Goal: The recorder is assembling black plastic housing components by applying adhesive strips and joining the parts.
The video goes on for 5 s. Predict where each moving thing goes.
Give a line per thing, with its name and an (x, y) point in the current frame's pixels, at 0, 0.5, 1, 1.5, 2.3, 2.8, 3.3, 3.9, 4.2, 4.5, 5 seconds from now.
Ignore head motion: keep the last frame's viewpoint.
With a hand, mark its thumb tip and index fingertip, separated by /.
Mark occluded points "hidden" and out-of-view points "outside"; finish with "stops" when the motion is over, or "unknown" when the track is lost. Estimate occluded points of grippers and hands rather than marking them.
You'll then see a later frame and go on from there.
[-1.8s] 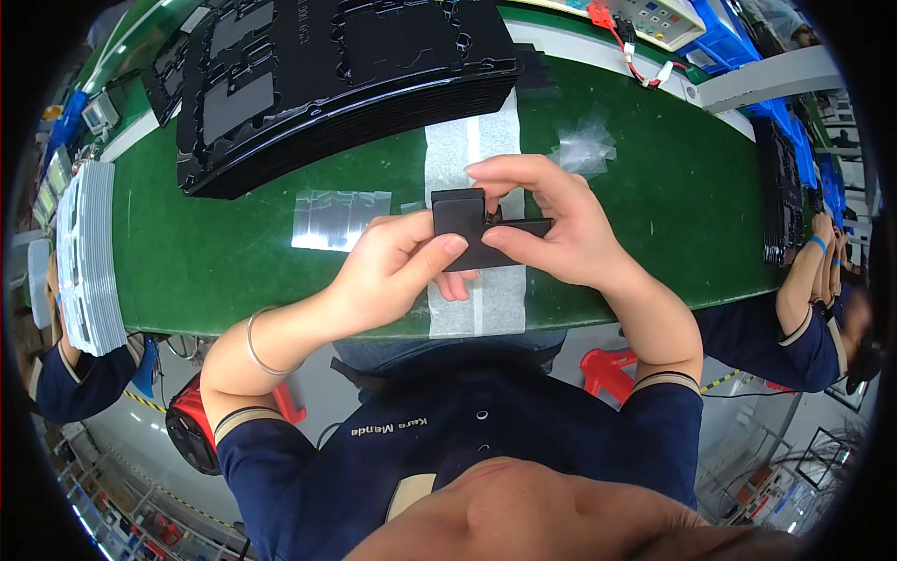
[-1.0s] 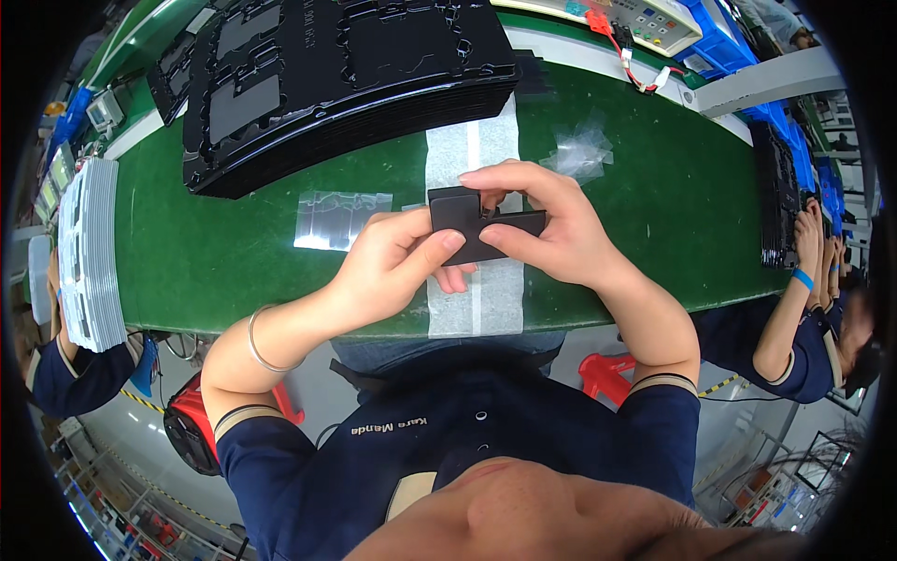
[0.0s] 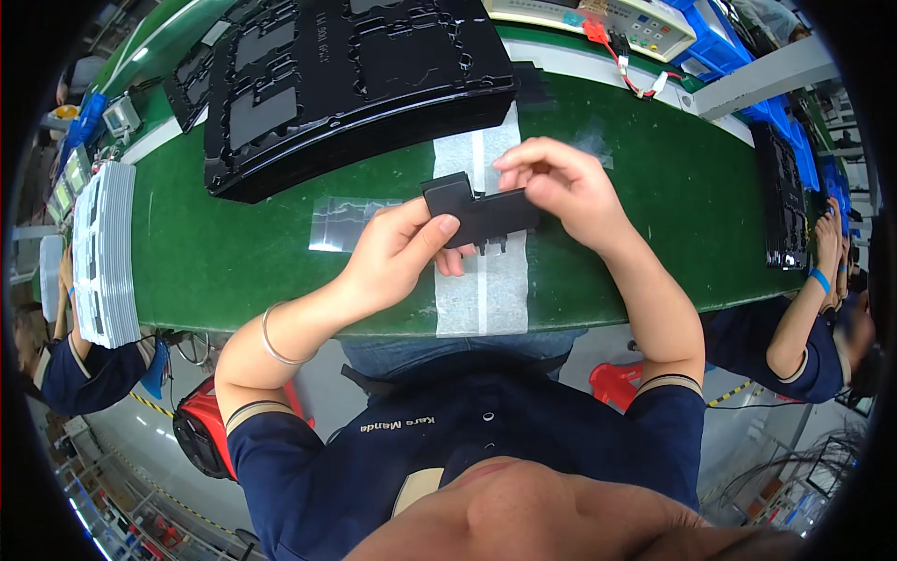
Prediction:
black L-shaped battery component: (476, 215) (527, 231) (560, 243) (545, 256) (541, 258) (541, 259) (541, 259) (541, 259) (540, 257) (540, 247) (470, 293)
clear sheet of black adhesive strips: (488, 245) (468, 223) (462, 228) (464, 237) (464, 236) (464, 234) (463, 232) (462, 231) (462, 232) (466, 220) (489, 196)
left hand: (449, 218)/(465, 226) (465, 302)/(488, 251) (451, 309)/(478, 263) (446, 311)/(472, 271) (453, 297)/(470, 275) (455, 296)/(470, 275) (455, 293)/(471, 274) (453, 292)/(469, 271) (453, 298)/(470, 273) (471, 315)/(482, 297) (464, 306)/(425, 246)
right hand: (522, 177)/(500, 170) (565, 209)/(571, 200) (564, 300)/(550, 222) (555, 309)/(527, 245) stops

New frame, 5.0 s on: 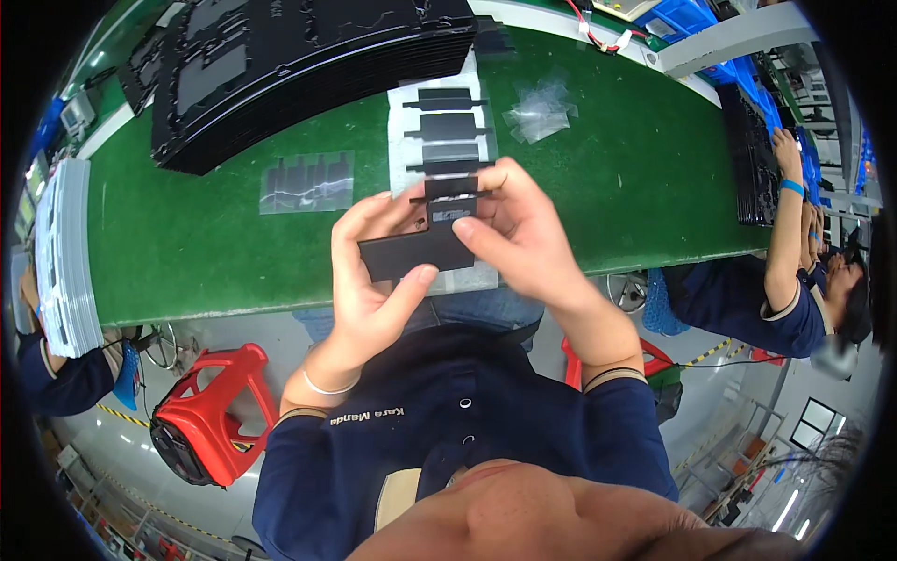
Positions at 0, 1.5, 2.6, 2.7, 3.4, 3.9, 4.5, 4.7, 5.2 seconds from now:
black L-shaped battery component: (432, 244) (451, 242) (434, 259) (437, 260) (427, 244) (438, 239) (429, 257) (419, 244) (432, 248)
clear sheet of black adhesive strips: (447, 139) (452, 159) stops
left hand: (425, 259)/(380, 195) (432, 242)/(424, 231) (426, 279)/(368, 200) (426, 278)/(372, 205) (416, 268)/(349, 197) (405, 260)/(401, 210) (402, 261)/(420, 242) (388, 248)/(412, 228) (402, 250)/(420, 233)
right hand: (452, 223)/(460, 194) (447, 253)/(455, 230) (464, 236)/(478, 212) (465, 237)/(480, 215) (482, 243)/(473, 196) (469, 218)/(484, 224) (447, 260)/(443, 216) (443, 246)/(453, 203) (472, 210)/(473, 222)

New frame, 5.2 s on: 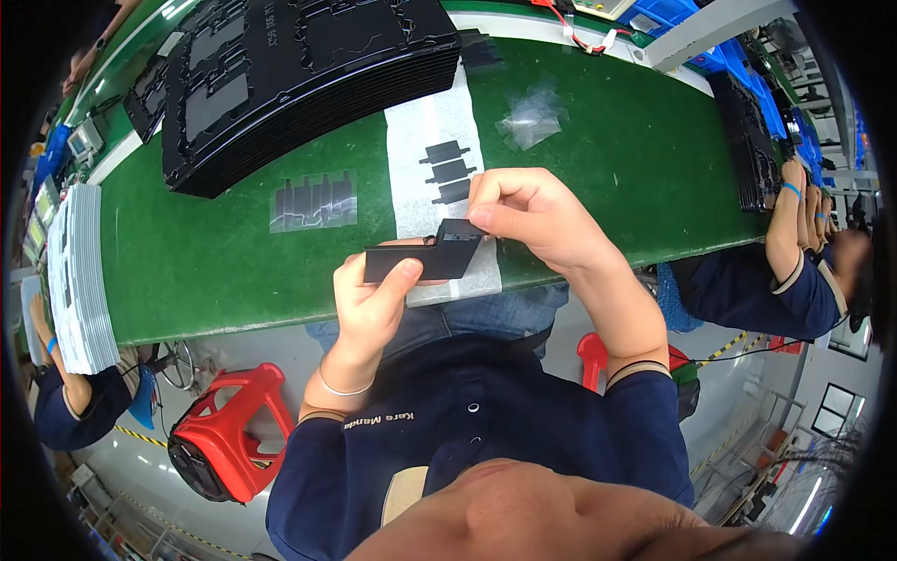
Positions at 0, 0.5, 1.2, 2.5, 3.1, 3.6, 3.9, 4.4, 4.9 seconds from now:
black L-shaped battery component: (435, 257) (427, 251) (434, 256) (350, 31) stops
black L-shaped battery component: (216, 105) (216, 105) (216, 105) (216, 105) (216, 105) (216, 105) (216, 109) (207, 110) (436, 183)
clear sheet of black adhesive strips: (448, 171) (448, 171) (448, 171) (419, 191) (420, 224) (417, 196) stops
small clear backing film: hidden hidden hidden hidden (446, 216) (518, 128) (520, 113) (520, 120) hidden
left hand: (407, 261)/(424, 244) (396, 252)/(418, 235) (419, 263)/(430, 246) (433, 211)/(452, 152) (429, 233)/(436, 201) (318, 132)/(310, 83) (201, 126)/(191, 91) (182, 110)/(171, 95) (415, 182)/(421, 170)
right hand: (470, 218)/(472, 229) (480, 198)/(464, 217) (450, 224)/(452, 223) (477, 225)/(450, 222) (468, 234)/(458, 230) (523, 114)/(531, 106) (517, 122)/(517, 99) (493, 125)/(489, 111) (450, 183)/(454, 177)

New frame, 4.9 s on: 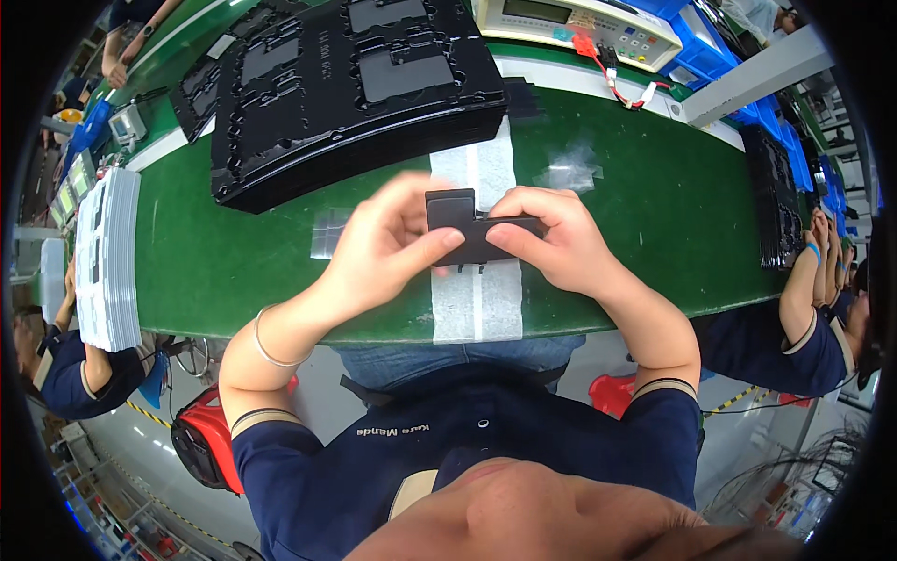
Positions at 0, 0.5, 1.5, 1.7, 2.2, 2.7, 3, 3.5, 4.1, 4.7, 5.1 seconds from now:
black L-shaped battery component: (474, 236) (493, 279) (540, 261) (543, 264) (534, 277) (533, 280) (533, 280) (532, 280) (531, 279) (537, 262) (454, 310)
clear sheet of black adhesive strips: (455, 243) (455, 243) (456, 250) (458, 252) (459, 255) (460, 255) (460, 254) (458, 253) (456, 252) (482, 225) (473, 237)
left hand: (455, 234)/(462, 222) (478, 269)/(476, 289) (435, 314)/(457, 276) (439, 310)/(453, 277) (443, 301)/(455, 285) (447, 299)/(453, 289) (449, 300)/(454, 289) (446, 299)/(453, 288) (442, 302)/(453, 288) (464, 352)/(462, 341) (445, 318)/(417, 265)
right hand: (487, 239)/(492, 231) (488, 241)/(488, 248) (553, 309)/(529, 244) (554, 313)/(528, 246) (544, 325)/(513, 262) (546, 326)/(515, 265) unknown

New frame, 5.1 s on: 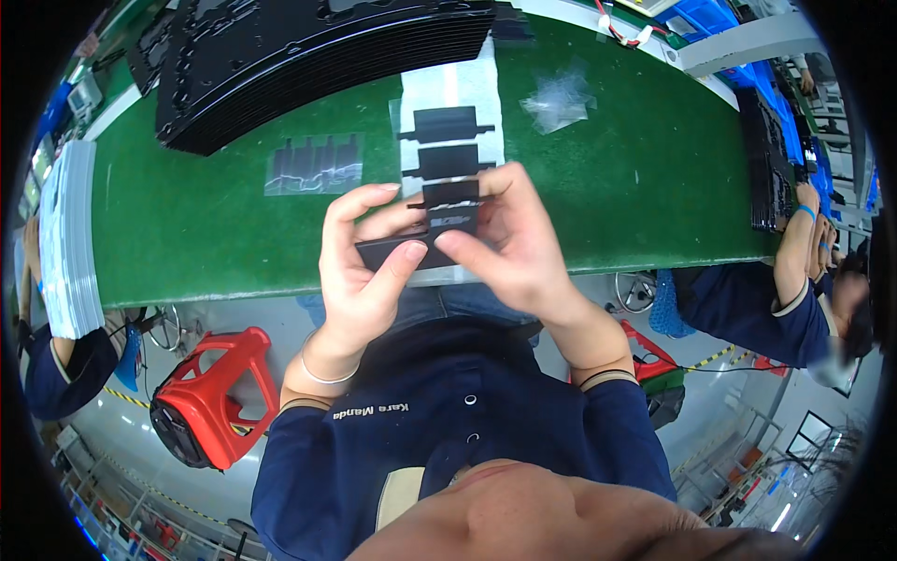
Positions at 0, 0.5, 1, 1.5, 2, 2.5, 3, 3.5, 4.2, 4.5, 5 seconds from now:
black L-shaped battery component: (428, 244) (412, 274) (433, 274) (470, 254) (474, 210) (462, 233) (470, 246) (471, 243) (459, 245) (438, 249) (447, 247)
clear sheet of black adhesive strips: (448, 156) (465, 157) stops
left hand: (418, 255)/(382, 193) (401, 266)/(355, 216) (430, 264)/(382, 209) (450, 244)/(443, 227) (512, 278)/(474, 212) (442, 246)/(411, 160) (446, 263)/(421, 203) (443, 258)/(393, 201) (403, 247)/(420, 226) (395, 242)/(417, 228) (394, 238)/(426, 227)
right hand: (436, 241)/(458, 199) (505, 163)/(517, 174) (456, 260)/(468, 238) (464, 253)/(467, 224) (466, 226)/(485, 206) (465, 231)/(487, 209) (482, 218)/(498, 201) (509, 258)/(497, 200) (473, 230)/(478, 196) (457, 253)/(466, 189) (470, 253)/(489, 202)

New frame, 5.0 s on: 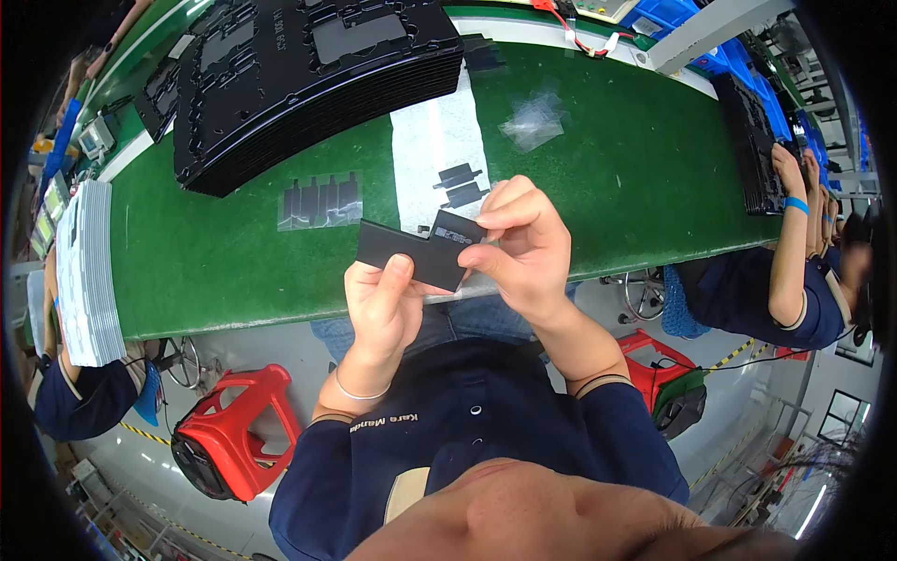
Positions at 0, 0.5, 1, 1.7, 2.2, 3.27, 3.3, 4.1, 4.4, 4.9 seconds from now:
black L-shaped battery component: (428, 254) (423, 262) (417, 262) (427, 264) (428, 255) (221, 106) (221, 106) (221, 106) (221, 106) hidden
clear sheet of black adhesive strips: (460, 185) (460, 185) (460, 185) (460, 185) (460, 185) (415, 280) (416, 272) (433, 229) (433, 207) (433, 207)
small clear backing film: hidden hidden hidden hidden hidden hidden hidden (447, 207) (511, 129) (523, 110)
left hand: (393, 259)/(421, 248) (394, 266)/(411, 243) (385, 268)/(411, 239) (404, 274)/(416, 247) (406, 267)/(420, 244) (274, 129)/(287, 98) (313, 147)/(327, 109) (429, 229)/(429, 220) (422, 205)/(427, 146) outside
right hand: (459, 265)/(472, 218) (459, 227)/(456, 233) (467, 217)/(449, 225) (460, 233)/(457, 235) (455, 224)/(464, 235) (448, 294)/(438, 281) (447, 282)/(440, 271) (452, 199)/(463, 196) (520, 119)/(528, 114) (512, 101)/(532, 93)

